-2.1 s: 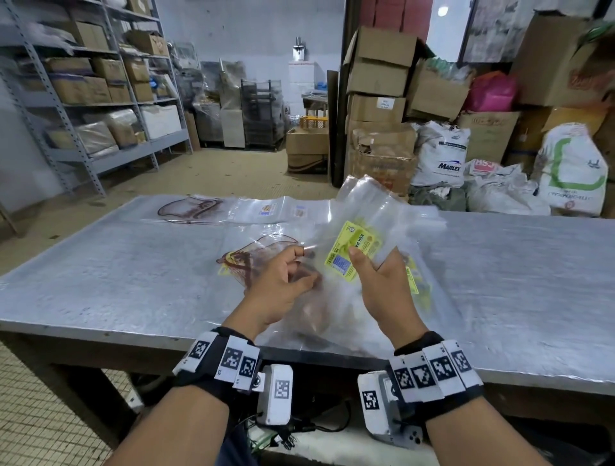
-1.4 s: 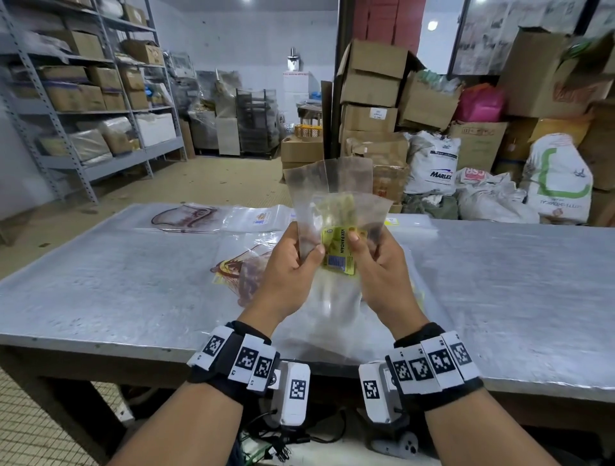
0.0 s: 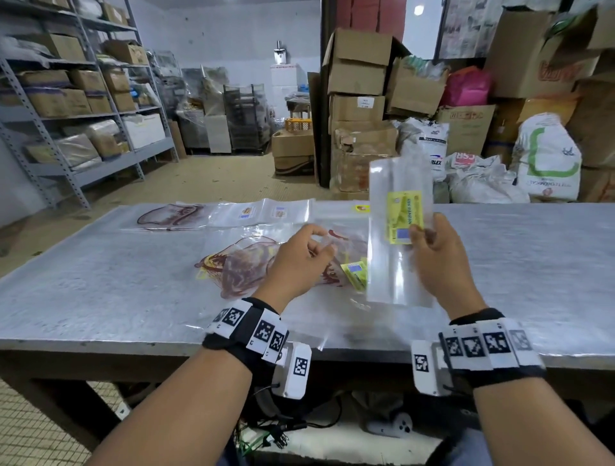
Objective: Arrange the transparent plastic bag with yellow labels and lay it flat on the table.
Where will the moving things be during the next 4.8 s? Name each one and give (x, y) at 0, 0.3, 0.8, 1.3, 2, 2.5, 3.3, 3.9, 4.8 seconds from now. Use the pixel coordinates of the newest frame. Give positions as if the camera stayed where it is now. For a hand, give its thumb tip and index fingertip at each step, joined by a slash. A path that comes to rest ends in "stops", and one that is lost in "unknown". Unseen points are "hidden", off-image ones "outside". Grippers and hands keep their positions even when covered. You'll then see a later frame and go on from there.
stack of clear bags with yellow labels: (401, 229) (437, 270) (441, 275) (442, 275) (463, 257) (499, 227) (502, 253) (437, 272) (436, 273)
clear bags with yellow labels: (356, 274) (380, 279) (413, 283) (436, 276) (500, 261) hidden hidden hidden hidden
clear bag with yellow label: hidden (298, 258) (298, 258) (298, 258) (298, 258) (298, 258) (298, 258) (309, 253) (329, 250)
left hand: (333, 243)/(328, 234) (355, 286)/(335, 273) (369, 282)/(348, 283) (395, 287)/(374, 279) (431, 268)/(434, 249) (473, 245)/(476, 226) (478, 257)/(475, 258) (353, 269)/(332, 256) (343, 264)/(337, 255)
right hand: (413, 226)/(413, 231) (449, 271)/(449, 276) (452, 276)/(455, 283) (455, 279)/(461, 283) (477, 268)/(470, 271) (538, 219)/(522, 232) (513, 254)/(512, 256) (451, 270)/(454, 266) (449, 271)/(452, 268)

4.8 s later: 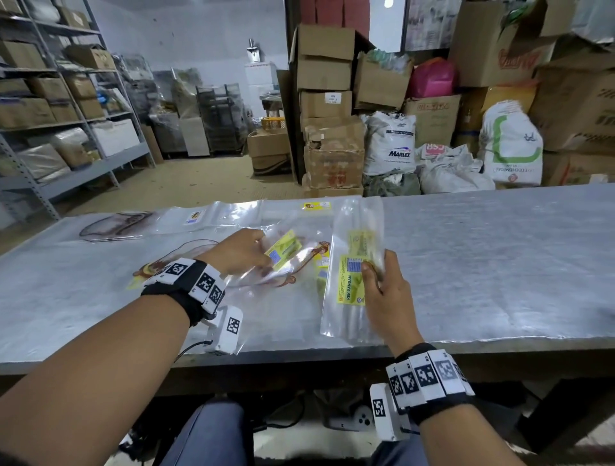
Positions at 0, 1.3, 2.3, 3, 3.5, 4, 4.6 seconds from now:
stack of clear bags with yellow labels: (354, 269) (432, 244) (348, 188) (207, 193) (173, 154) (207, 243) (266, 189)
left hand: (271, 265)/(264, 256) (414, 255)/(407, 241) (336, 199)/(329, 190) (174, 183)/(172, 172) (134, 162)/(138, 156) (174, 250)/(174, 242) (226, 199)/(223, 181)
right hand: (366, 266)/(368, 262) (446, 251)/(448, 247) (389, 213)/(389, 210) (274, 196)/(276, 183) (246, 141)/(241, 135) (268, 230)/(279, 232) (327, 186)/(324, 178)

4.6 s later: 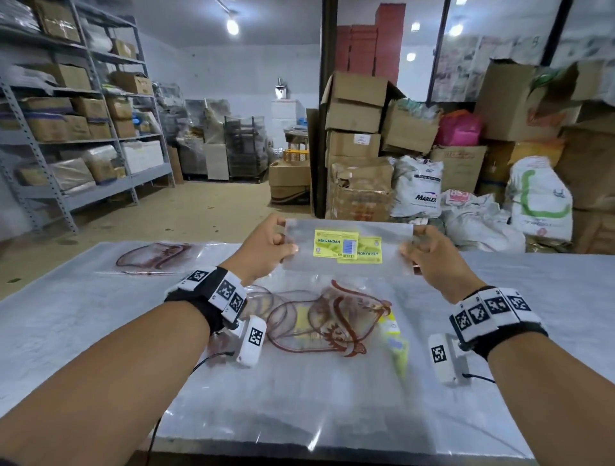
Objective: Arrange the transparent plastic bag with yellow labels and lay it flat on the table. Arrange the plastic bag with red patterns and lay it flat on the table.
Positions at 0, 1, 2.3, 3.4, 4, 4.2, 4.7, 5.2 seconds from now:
stack of clear bags with yellow labels: (348, 247) (470, 257) (461, 258) stops
clear bags with red patterns: (327, 322) (327, 322) (327, 322) (327, 322) (327, 322) (340, 327) (340, 334) (332, 334)
left hand: (295, 250)/(294, 230) (430, 253)/(430, 239) (440, 270)/(427, 251) (387, 281)/(373, 265) (324, 372)/(309, 339) (325, 376)/(314, 343) (322, 376)/(313, 363) (307, 351)/(299, 307)
right hand: (404, 245)/(404, 237) (513, 252)/(510, 243) (501, 271)/(496, 261) (437, 276)/(441, 273) (360, 352)/(384, 338) (356, 349)/(382, 350) (363, 355)/(383, 318) (371, 349)/(386, 322)

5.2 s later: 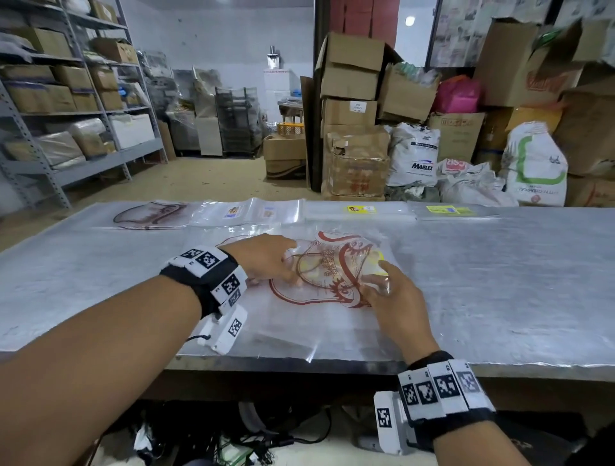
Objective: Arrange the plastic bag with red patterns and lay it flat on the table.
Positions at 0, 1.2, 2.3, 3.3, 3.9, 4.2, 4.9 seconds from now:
clear bags with red patterns: (327, 274) (327, 271) (329, 274) (345, 275) (350, 274) (356, 268) (358, 256)
left hand: (303, 284)/(294, 250) (323, 255)/(298, 249) (315, 242)/(310, 244) (333, 241)/(326, 245) (339, 241)/(330, 247) (344, 229)/(331, 247) (326, 231)/(324, 236)
right hand: (363, 283)/(378, 260) (370, 277)/(369, 279) (384, 235)/(367, 248) (397, 247)/(383, 259) (394, 258)/(382, 258) (402, 249)/(388, 244) (409, 228)/(401, 225)

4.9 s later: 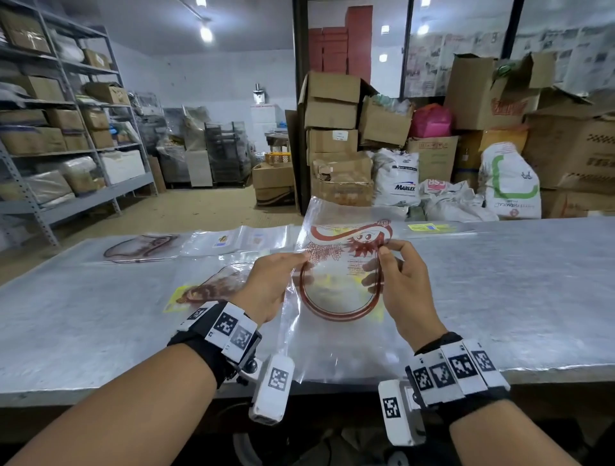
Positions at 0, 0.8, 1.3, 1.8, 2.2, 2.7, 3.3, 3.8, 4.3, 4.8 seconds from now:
clear bags with red patterns: (343, 277) (344, 275) (343, 308) (342, 309) (338, 308) stops
clear bags with red patterns: (223, 283) (223, 283) (241, 293) (246, 294) (243, 299) (246, 298) (245, 303) (236, 292) (231, 294) (258, 224)
left hand: (309, 255)/(308, 259) (303, 261)/(297, 239) (237, 272)/(235, 271) (244, 303)/(243, 291) (232, 296)/(221, 279) (241, 273)/(231, 276) (247, 275)/(233, 277) (239, 266)/(235, 261) (237, 257)/(237, 251) (269, 200)/(272, 174)
right hand: (385, 248)/(377, 246) (381, 257)/(378, 255) (374, 281)/(372, 279) (373, 282)/(372, 280) (369, 283)/(368, 280) stops

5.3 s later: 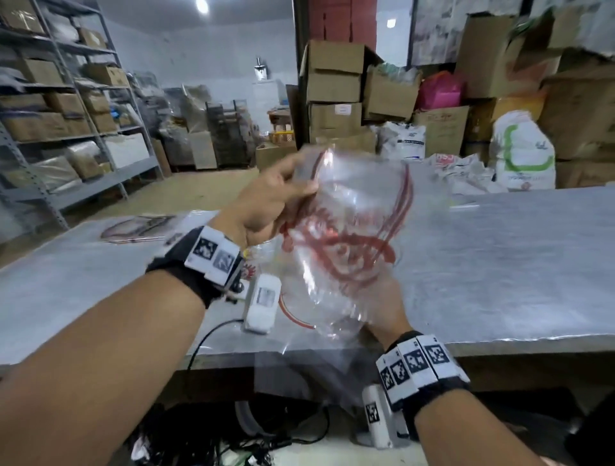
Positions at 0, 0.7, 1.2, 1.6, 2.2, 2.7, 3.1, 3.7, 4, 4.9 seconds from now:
clear bags with red patterns: (309, 309) (316, 294) (325, 285) (330, 259) (331, 271) (332, 247) (339, 266) (310, 267) (265, 252) (247, 250)
clear bags with red patterns: (348, 226) (316, 284) hidden hidden hidden hidden hidden hidden hidden hidden
left hand: (315, 191)/(321, 163) (287, 263)/(265, 242) (291, 260)/(274, 240) (281, 240)/(295, 249) (299, 241)/(317, 249) (257, 202)/(273, 200) (208, 184)/(204, 167) (253, 216)/(246, 212) (209, 208)/(202, 203) (185, 227)/(188, 225)
right hand: (347, 284)/(346, 272) (375, 252)/(363, 258) (355, 236)/(355, 230) (360, 203)/(349, 194) (361, 215)/(350, 208) (350, 195)/(341, 197) (331, 205)/(330, 212) (288, 221)/(291, 219) (303, 209)/(303, 210) (283, 207)/(279, 207)

